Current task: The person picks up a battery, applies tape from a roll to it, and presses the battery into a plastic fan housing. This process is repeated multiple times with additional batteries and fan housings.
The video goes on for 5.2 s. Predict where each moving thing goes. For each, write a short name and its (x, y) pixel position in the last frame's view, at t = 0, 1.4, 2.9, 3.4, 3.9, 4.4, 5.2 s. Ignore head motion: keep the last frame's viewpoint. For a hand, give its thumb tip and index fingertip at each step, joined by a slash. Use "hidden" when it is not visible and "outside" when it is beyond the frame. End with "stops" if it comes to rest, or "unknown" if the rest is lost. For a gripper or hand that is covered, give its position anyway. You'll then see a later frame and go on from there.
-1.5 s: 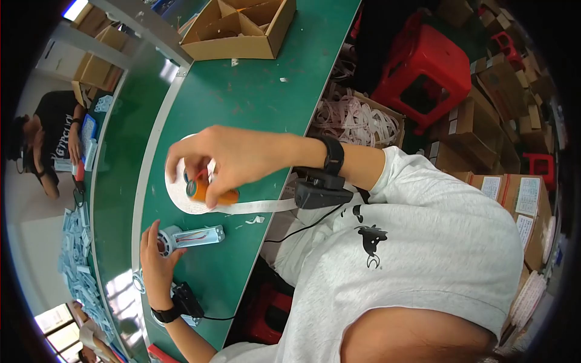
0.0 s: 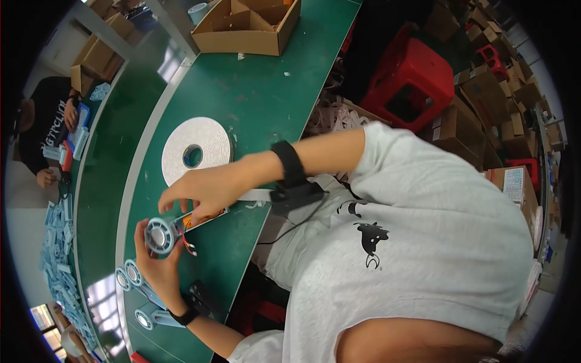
shallow cardboard box: (247, 27) (261, 22) outside (403, 60) (516, 145) hidden hidden
orange battery: (198, 219) (233, 16) (233, 16) hidden hidden hidden hidden
light blue fan housing: (177, 230) (177, 41) stops
orange battery: hidden hidden hidden hidden hidden (243, 65) (262, 105)
left hand: (176, 240)/(146, 221) (229, 59)/(238, 41) (258, 79)/(243, 47) (263, 62)/(263, 53) (286, 60)/(296, 25) (159, 161)/(153, 160) (201, 202)/(185, 170)
right hand: (196, 223)/(184, 221) (346, 56)/(352, 45) (246, 26)/(244, 8) (430, 72)/(454, 74) (503, 141)/(500, 157) (364, 112)/(370, 116) (264, 119)/(258, 99)

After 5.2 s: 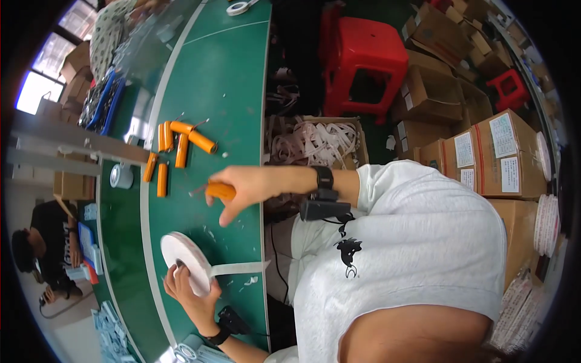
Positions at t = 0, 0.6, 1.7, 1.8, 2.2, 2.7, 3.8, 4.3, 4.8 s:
white foam tape roll: (185, 262) (183, 297) (159, 304) (160, 309) (167, 301) (171, 297) (187, 280) stops
orange battery: (221, 191) (208, 271) (203, 290) (229, 300) (167, 275) (163, 259) (169, 256) (211, 318) hidden
light blue fan housing: hidden (198, 351) (198, 351) (198, 351) (198, 351) (198, 351) (206, 352) (220, 330) (209, 339)
left hand: (212, 284)/(188, 267) (194, 298)/(175, 292) (191, 298)/(158, 305) (187, 297)/(156, 306) (199, 285)/(164, 299) (192, 270)/(176, 292) (188, 362)/(167, 345) (225, 336)/(201, 328) (220, 332)/(215, 328)
right hand: (222, 219)/(210, 201) (196, 289)/(204, 287) (201, 296)/(195, 286) (231, 292)/(222, 287) (157, 285)/(150, 277) (149, 259)/(149, 259) (177, 269)/(153, 261) (214, 319)/(198, 325) (224, 324)/(222, 324)

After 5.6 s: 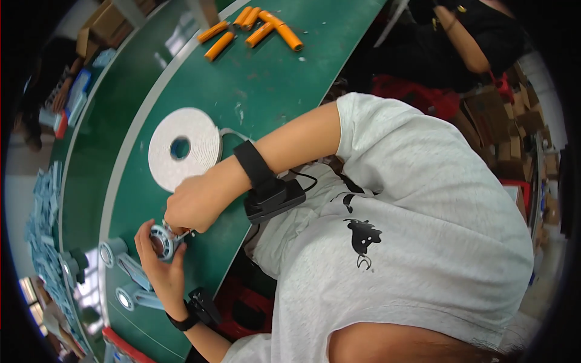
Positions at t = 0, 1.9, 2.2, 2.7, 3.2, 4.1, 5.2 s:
white foam tape roll: (183, 149) (193, 285) (189, 299) (162, 258) (176, 188) (199, 130) (199, 130)
light blue fan housing: (169, 240) hidden hidden (160, 50) stops
orange battery: (290, 37) (281, 233) (236, 264) (220, 203) (196, 46) (218, 50) (372, 135)
pair of light blue fan housings: hidden hidden hidden hidden hidden (70, 213) (146, 256)
left hand: (178, 248)/(152, 223) (222, 264)/(178, 284) (230, 271)/(181, 292) (213, 243)/(161, 254) (222, 170)/(174, 179) (73, 219)/(62, 213) (180, 218)/(148, 205)
right hand: (197, 224)/(191, 225) (255, 264)/(232, 242) (213, 279)/(200, 266) (185, 227)/(174, 206) (204, 29)/(194, 31) (258, 135)/(205, 158) (274, 182)/(245, 156)

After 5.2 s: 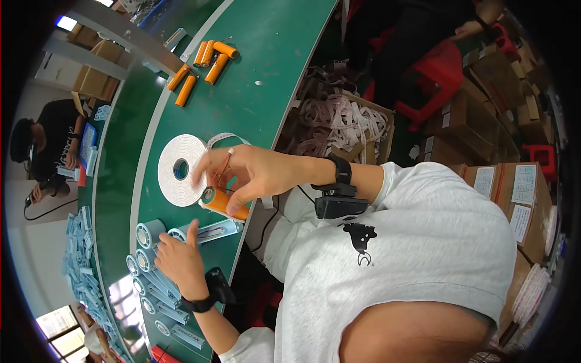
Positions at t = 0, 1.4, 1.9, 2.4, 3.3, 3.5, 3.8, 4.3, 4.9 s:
white foam tape roll: (183, 170) (183, 170) (183, 170) (183, 170) (124, 213) (129, 212) (138, 208) (136, 205) (188, 178)
orange battery: (225, 204) (225, 231) (147, 156) (129, 139) (126, 110) stops
light blue fan housing: (195, 236) (191, 241) (130, 173) (126, 161) (138, 92) stops
orange battery: (217, 69) (217, 69) (217, 69) (223, 79) (246, 177) (209, 140) (163, 168) (156, 165) (199, 24)
left hand: (187, 239)/(161, 232) (194, 240)/(176, 226) (129, 188)/(108, 167) (141, 183)/(121, 158) (152, 203)/(122, 211) (158, 202)/(124, 209) (171, 202)/(133, 209) (179, 197)/(138, 197) (215, 178)/(185, 175)
right hand: (232, 215)/(203, 199) (203, 235)/(200, 231) (153, 153)/(153, 143) (229, 92)/(228, 79) (244, 196)/(248, 182) (210, 165)/(210, 156) (164, 179)/(158, 165) (150, 178)/(148, 167) (192, 21)/(185, 18)

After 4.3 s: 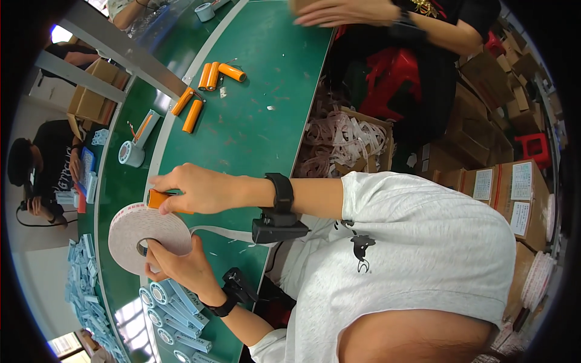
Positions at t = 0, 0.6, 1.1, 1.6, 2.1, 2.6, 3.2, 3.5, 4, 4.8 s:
white foam tape roll: (149, 242) (203, 211) stops
orange battery: (170, 201) (206, 47) (205, 195) (188, 280) hidden hidden (202, 284) (154, 257) (124, 188) (114, 139)
light blue fan housing: (172, 294) (172, 294) (190, 280) (193, 272) (190, 285) (176, 289) (187, 291) (138, 273) (121, 203) (150, 92)
left hand: (193, 230)/(150, 234) (230, 209)/(198, 208) (182, 281)/(169, 257) (205, 278)/(194, 264) (199, 271)/(192, 268) (174, 268)/(174, 267) (196, 276)/(170, 264) (146, 262)/(114, 245) (127, 216)/(107, 202) (178, 267)/(172, 260)
right hand: (165, 216)/(159, 202) (200, 43)/(191, 40) (213, 206)/(190, 200) (209, 271)/(197, 266) (216, 269)/(207, 268) (206, 273)/(201, 267) (208, 259)/(195, 258) (165, 243)/(154, 232) (199, 52)/(201, 44) (183, 70)/(185, 62)

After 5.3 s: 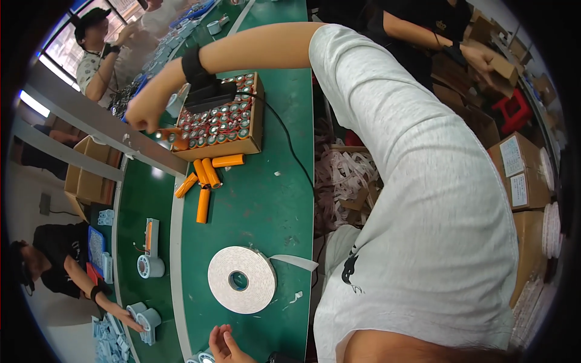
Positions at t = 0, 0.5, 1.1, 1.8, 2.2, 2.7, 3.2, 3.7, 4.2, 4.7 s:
white foam tape roll: (241, 280) (241, 280) (241, 280) (241, 280) (241, 280) (241, 280) (242, 277) (209, 299) (209, 307) (199, 318)
pair of light blue fan housings: (144, 321) (144, 321) (144, 321) (144, 321) (138, 271) (187, 312) (257, 350) stops
orange battery: (172, 138) (224, 212) stops
orange battery: hidden hidden hidden hidden hidden hidden (231, 193) (265, 225) (255, 253) (274, 227)
left hand: (225, 334)/(217, 329) (230, 330)/(220, 324) (229, 328)/(222, 322) (205, 319)/(182, 304) (147, 292)/(121, 277) (207, 323)/(175, 329) (271, 293)/(229, 286) (246, 295)/(207, 298) (243, 292)/(206, 304) (230, 301)/(196, 312)
right hand: (154, 135)/(152, 120) (202, 145)/(193, 128) (215, 138)/(221, 128) (181, 179)/(186, 167) (192, 153)/(178, 138) (238, 190)/(234, 176) (230, 192)/(224, 180) (263, 228)/(254, 219) (253, 277)/(246, 265) (273, 265)/(261, 250)

